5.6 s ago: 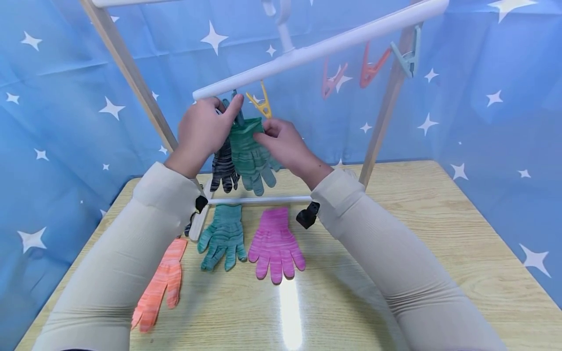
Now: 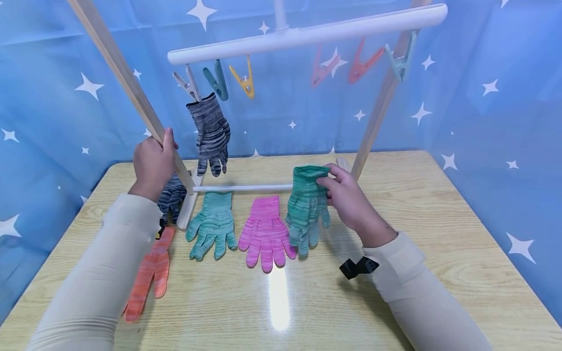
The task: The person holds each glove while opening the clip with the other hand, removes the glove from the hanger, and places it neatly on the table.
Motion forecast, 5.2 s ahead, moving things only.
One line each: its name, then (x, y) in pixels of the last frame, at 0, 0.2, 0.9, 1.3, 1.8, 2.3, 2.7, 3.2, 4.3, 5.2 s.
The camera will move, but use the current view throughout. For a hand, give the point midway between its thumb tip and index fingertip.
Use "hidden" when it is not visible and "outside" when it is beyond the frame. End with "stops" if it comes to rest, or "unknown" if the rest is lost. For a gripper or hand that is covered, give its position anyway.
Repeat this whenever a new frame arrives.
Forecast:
green knit glove: (307, 208) (307, 210) (312, 216) (322, 215) (327, 209) (330, 212) (330, 214) (330, 220) (340, 216) (340, 216)
left hand: (181, 141) (181, 141) (181, 141) (189, 141) (183, 141) (189, 141) (190, 142) (196, 144) stops
right hand: (322, 177) (326, 181) (329, 185) (337, 181) (332, 183) (337, 182) (339, 183) (348, 187) (323, 163) (262, 130)

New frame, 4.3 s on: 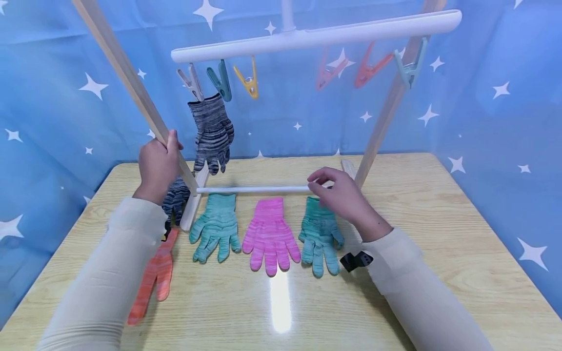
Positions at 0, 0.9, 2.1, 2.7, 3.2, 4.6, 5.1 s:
black and gray striped glove: (212, 133) (212, 133) (212, 133) (204, 152) (207, 156) (209, 160) hidden
pale gray clip: (192, 84) (192, 84) (192, 84) (192, 84) (192, 84) (198, 103) hidden
left hand: (186, 142) (186, 143) (186, 143) (186, 143) (177, 140) (196, 101) unknown
right hand: (314, 182) (257, 140) (228, 112) (213, 130) (217, 134) (218, 137) unknown

